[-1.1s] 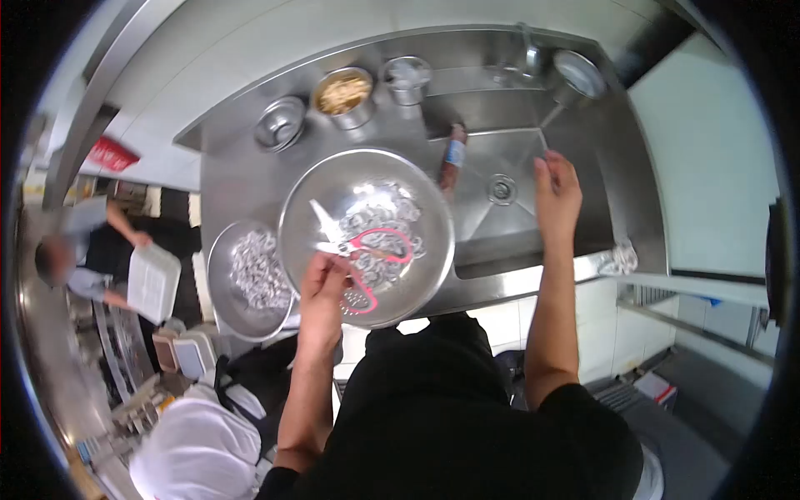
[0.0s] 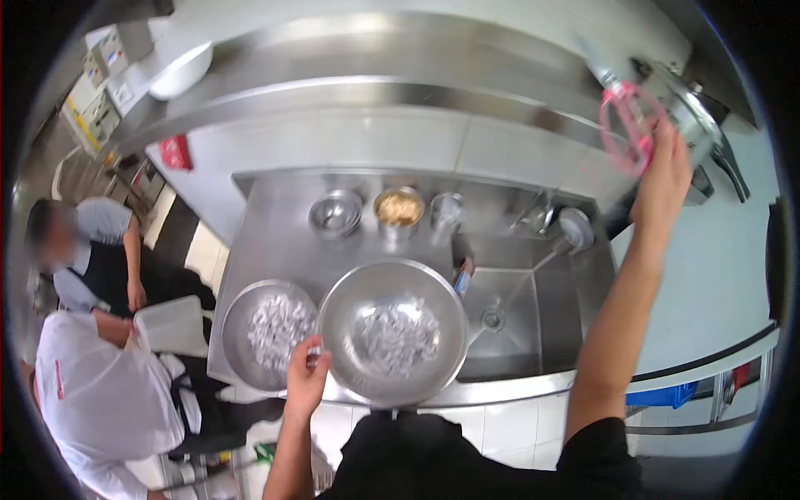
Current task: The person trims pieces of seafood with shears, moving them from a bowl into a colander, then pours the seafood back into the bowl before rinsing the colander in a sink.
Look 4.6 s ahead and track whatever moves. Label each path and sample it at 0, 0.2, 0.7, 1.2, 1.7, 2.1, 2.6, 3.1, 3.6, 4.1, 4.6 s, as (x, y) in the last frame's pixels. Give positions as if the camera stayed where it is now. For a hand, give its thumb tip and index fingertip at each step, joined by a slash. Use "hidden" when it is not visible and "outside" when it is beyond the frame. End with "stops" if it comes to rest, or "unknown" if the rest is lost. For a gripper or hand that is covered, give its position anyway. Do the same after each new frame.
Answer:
pink-handled kitchen shears: (622, 106) (601, 94) hidden hidden hidden hidden hidden hidden hidden hidden hidden
large steel colander: (394, 332) (394, 332) (394, 332) (380, 325) (522, 303) (508, 304) (502, 307) (531, 319) (530, 319) (505, 312) (476, 305)
steel mixing bowl: (271, 335) (271, 335) (271, 335) (266, 331) (352, 316) (469, 307) (476, 305) (427, 316) (420, 318) stops
bunch of trimmed seafood pieces: (398, 337) (398, 337) (398, 337) (385, 331) (527, 312) (504, 307) (498, 305) (522, 315) (513, 313) (497, 328) (482, 331)
left hand: (328, 356)/(319, 338) (297, 366)/(289, 353) (269, 372)/(288, 375) (277, 373)/(283, 371) (330, 372)/(336, 368) (436, 358)/(433, 355) (441, 362)/(442, 360) (400, 369)/(402, 366) (457, 371)/(447, 381) (482, 353)/(468, 348) (470, 356)/(458, 348)
right hand: (665, 123)/(649, 122) (602, 105)/(605, 115) (588, 228)/(592, 225) (419, 365)/(417, 363) (541, 342)/(536, 341) (527, 331)/(524, 331) (523, 333)/(521, 335) (558, 347)/(552, 350) (579, 341)/(573, 346) (574, 310)/(579, 302) (480, 290)/(479, 279)

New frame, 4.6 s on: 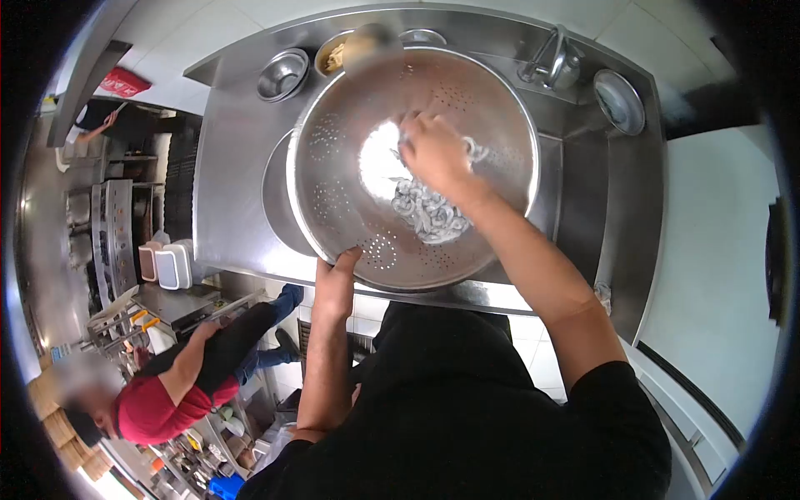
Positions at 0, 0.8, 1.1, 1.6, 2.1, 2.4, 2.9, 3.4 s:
large steel colander: (412, 169) (262, 152) (246, 157) (229, 155) (381, 148) (479, 190) (499, 197) (496, 179)
bunch of trimmed seafood pieces: (434, 204) (305, 176) (323, 188) (333, 187) stops
left hand: (356, 248)/(354, 232) (247, 252)/(245, 240) (233, 252)/(231, 245) (214, 255)/(209, 248) (294, 263)/(294, 250) (405, 243)/(404, 230) (469, 215)/(463, 215) (462, 202)/(458, 206)
right hand: (402, 148)/(403, 133) (276, 203)/(268, 163) (288, 203)/(280, 184) (293, 173)/(292, 164) (485, 184)/(494, 167) (561, 211)/(553, 207) (533, 102)/(548, 82) (517, 112)/(526, 92)

